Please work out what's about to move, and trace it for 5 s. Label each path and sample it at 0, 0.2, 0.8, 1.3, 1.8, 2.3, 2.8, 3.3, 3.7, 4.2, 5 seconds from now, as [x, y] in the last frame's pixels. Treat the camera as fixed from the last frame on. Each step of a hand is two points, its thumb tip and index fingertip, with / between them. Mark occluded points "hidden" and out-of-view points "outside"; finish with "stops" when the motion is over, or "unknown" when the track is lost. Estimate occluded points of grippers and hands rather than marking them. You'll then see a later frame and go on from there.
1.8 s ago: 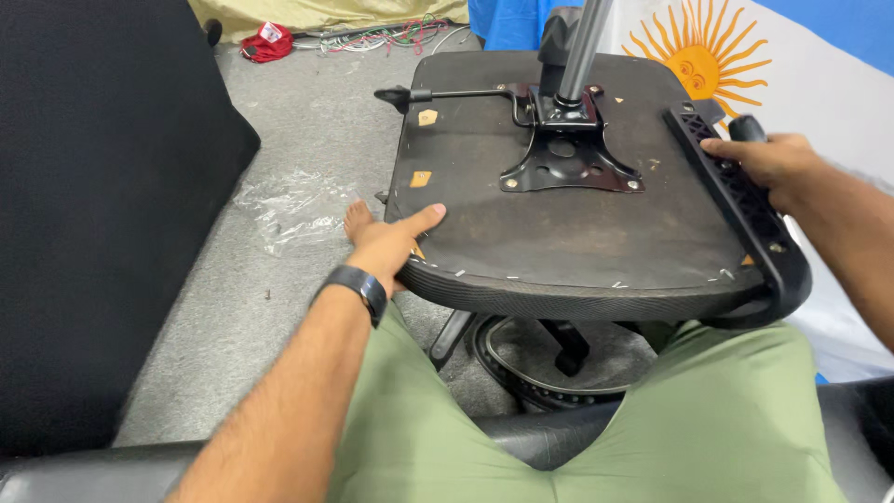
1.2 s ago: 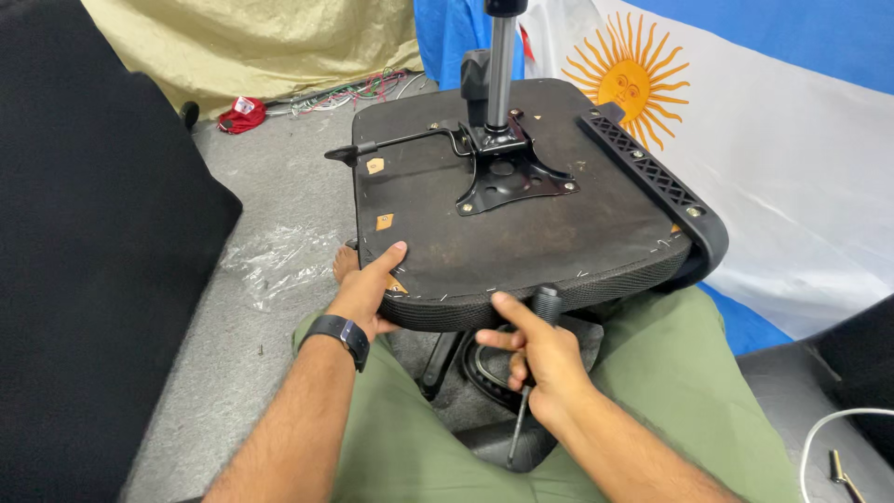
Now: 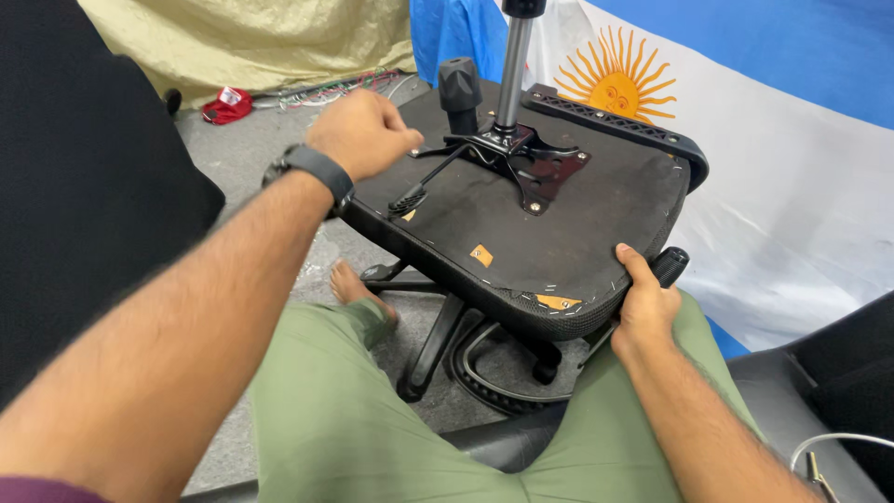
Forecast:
black office chair seat with gas lift: [517, 189] [499, 181] [479, 194] [476, 203] [475, 193] [477, 189] [484, 194] [500, 198] [496, 201] [494, 199] [486, 198]
black-handled screwdriver: [645, 293] [655, 279] [665, 250] [667, 245] [665, 239] [665, 226] [660, 187] [650, 182] [644, 171] [654, 174] [636, 180]
left hand: [411, 142]/[393, 147] [358, 161]/[322, 157] [317, 179]/[308, 190] [310, 230]/[306, 244] [313, 226]/[305, 235] [270, 222]/[316, 216] [333, 186]/[330, 204] [382, 178]/[344, 193] [377, 182]/[348, 200] [366, 182]/[333, 205] [376, 207]/[333, 185]
right hand: [624, 248]/[630, 250] [632, 248]/[633, 238] [634, 237]/[605, 229] [637, 235]/[604, 230] [651, 215]/[612, 207] [641, 215]/[620, 217] [635, 183]/[627, 198] [609, 177]/[625, 201] [614, 170]/[624, 198] [615, 181]/[636, 186] [604, 187]/[644, 189]

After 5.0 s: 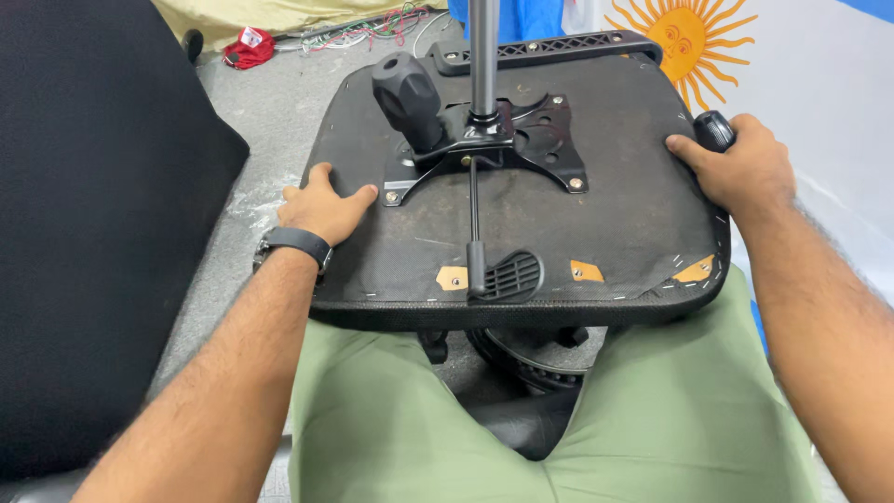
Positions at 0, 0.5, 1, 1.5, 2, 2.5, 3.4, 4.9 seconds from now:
black office chair seat with gas lift: [514, 170] [518, 168] [528, 171] [532, 176] [532, 177] [524, 165] [515, 160] [531, 175]
black-handled screwdriver: [715, 136] [722, 132] [727, 117] [723, 134] [728, 132] [737, 146] [732, 171] [773, 181]
left hand: [377, 192]/[323, 163] [354, 200]/[338, 218] [369, 162]/[353, 177] [363, 164]/[326, 177] [370, 167]/[332, 183] [364, 182]/[297, 139] [363, 218]/[334, 213] [341, 196]/[284, 172]
right hand: [671, 146]/[725, 145] [678, 135]/[704, 152] [669, 124]/[699, 142] [678, 145]/[688, 154] [680, 137]/[711, 150] [695, 160]/[741, 153] [682, 182]/[722, 198] [741, 185]/[769, 195]

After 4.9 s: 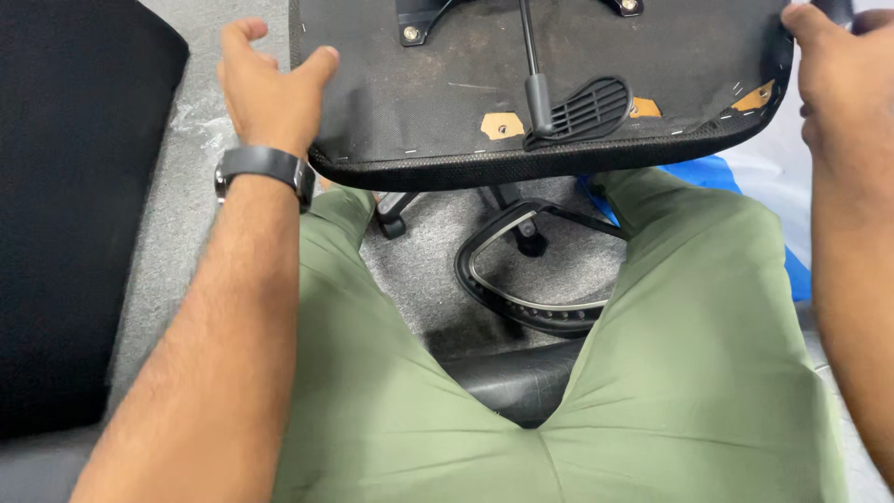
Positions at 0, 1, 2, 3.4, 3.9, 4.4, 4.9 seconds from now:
black office chair seat with gas lift: [538, 49] [546, 15] stops
black-handled screwdriver: [833, 14] [545, 256] [520, 265] [529, 257] [563, 235] [550, 241] [531, 235]
black loop armrest with lattice bracket: [548, 272] [548, 272] [548, 272] [535, 276] [545, 267] [530, 254] [485, 259]
left hand: [327, 47]/[253, 13] [454, 256]/[448, 245] [454, 282]/[448, 267] [461, 278]/[447, 252] [475, 273]/[465, 241] [471, 248]/[476, 234] [460, 240]/[453, 223]
right hand: [795, 23]/[822, 36] [514, 238]/[520, 241] [510, 262]/[505, 244] [522, 238]/[523, 228] [550, 227]/[549, 218] [585, 195]/[560, 218] [504, 198]/[496, 204]

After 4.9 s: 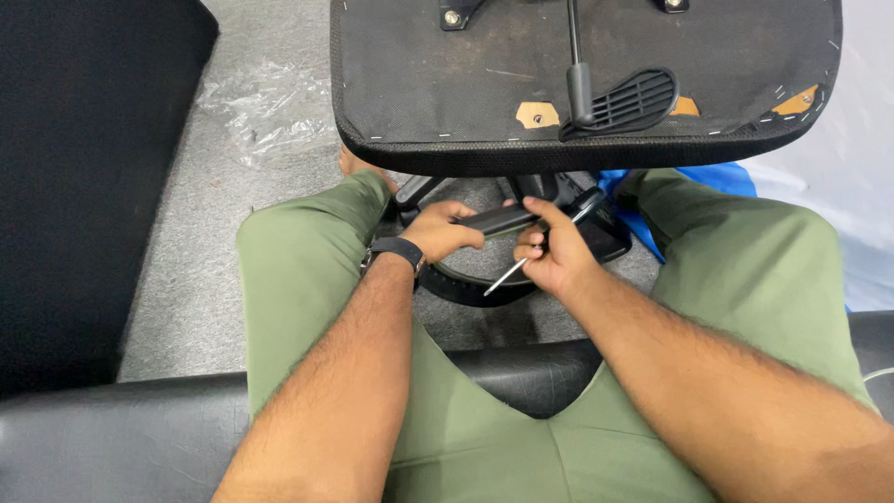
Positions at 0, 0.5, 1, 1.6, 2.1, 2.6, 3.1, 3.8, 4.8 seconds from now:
black-handled screwdriver: [552, 238] [513, 238] [607, 223] [705, 195] [760, 154] [757, 144] [703, 173] [701, 168] [698, 164]
black loop armrest with lattice bracket: [510, 251] [502, 231] [536, 221] [612, 207] [619, 174] [628, 156] [638, 159] [639, 141] [643, 141]
left hand: [481, 240]/[474, 223] [487, 207]/[476, 197] [505, 212]/[496, 196] [506, 228]/[504, 203] [550, 144]/[539, 120] [546, 112]/[524, 94] [564, 189]/[543, 82] [558, 175]/[527, 100] [578, 168]/[539, 106]
right hand: [527, 200]/[519, 206] [470, 261]/[487, 256] [617, 167]/[599, 194] [681, 165]/[675, 177] [737, 109]/[734, 133] [715, 93]/[734, 120] [716, 97]/[675, 140] [708, 99]/[671, 142] [686, 116]/[658, 154]

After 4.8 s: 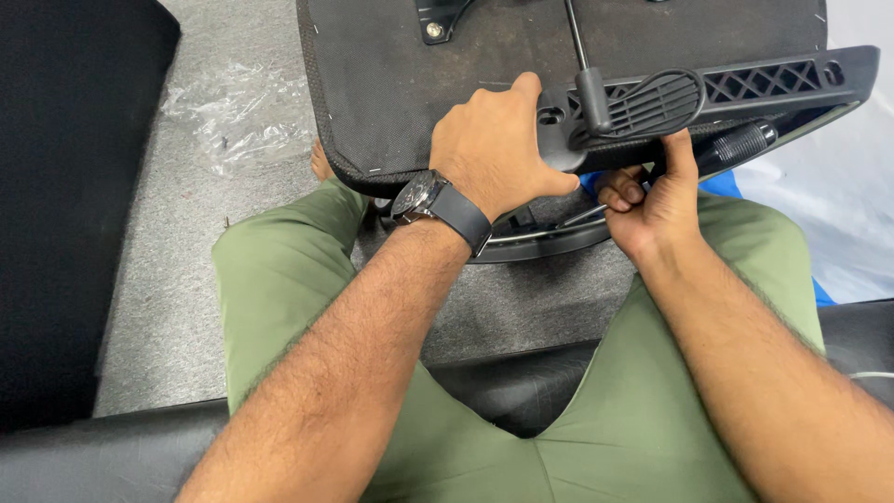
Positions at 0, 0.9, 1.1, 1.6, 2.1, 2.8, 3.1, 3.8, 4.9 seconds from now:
black-handled screwdriver: [691, 165] [697, 151] [700, 150] [696, 136] [710, 147] [714, 149] [723, 140] [714, 136] [868, 52]
black loop armrest with lattice bracket: [636, 147] [644, 139] [647, 137] [650, 137] [654, 148] [655, 145] [658, 142] [660, 133] [658, 152]
left hand: [568, 177]/[523, 111] [572, 179]/[523, 108] [570, 179]/[524, 108] [570, 181]/[522, 108] [577, 195]/[528, 116] [575, 190]/[531, 119] [568, 172]/[513, 109] [369, 46]/[348, 77] [369, 53]/[347, 81]
right hand: [679, 115]/[649, 153] [667, 103]/[647, 119] [668, 101]/[645, 117] [648, 104]/[641, 113] [659, 120]/[650, 125] [652, 111]/[652, 129] [666, 101]/[656, 117] [656, 97]/[651, 122] [825, 27]/[810, 47]

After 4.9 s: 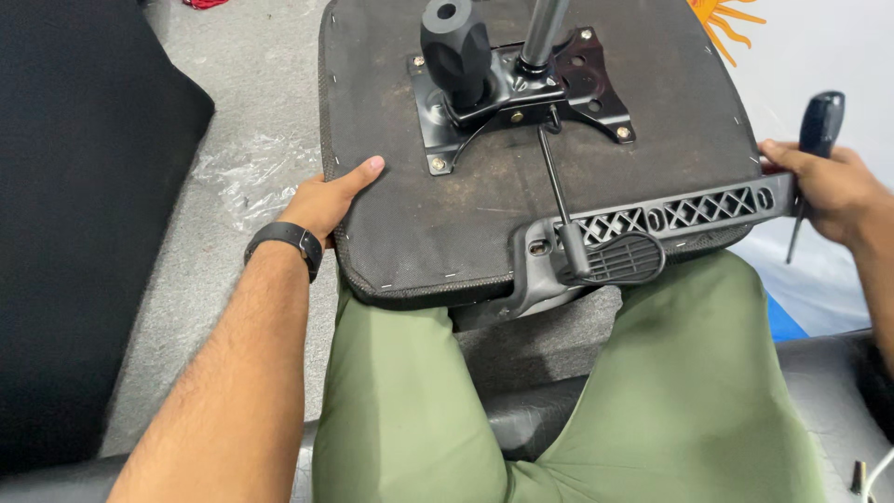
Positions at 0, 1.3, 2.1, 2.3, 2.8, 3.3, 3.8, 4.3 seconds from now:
black-handled screwdriver: [810, 161] [782, 120] [776, 131] [772, 142] [774, 138] [776, 137] [760, 156] [761, 87]
black loop armrest with lattice bracket: [636, 238] [637, 265] [637, 265] [637, 265] [639, 243] [642, 238] [635, 247] [634, 227]
left hand: [378, 163]/[356, 176] [375, 113]/[349, 122] [380, 124]/[344, 150] [386, 134]/[337, 149] [556, 320]/[535, 225] [548, 313]/[535, 229] [540, 314]/[536, 237] [543, 303]/[520, 217]
right hand: [772, 139]/[762, 151] [738, 134]/[740, 146] [732, 133]/[734, 163] [729, 143]/[730, 170] [728, 127]/[732, 153] [727, 129]/[733, 150] [715, 145]/[735, 162] [716, 107]/[714, 131]

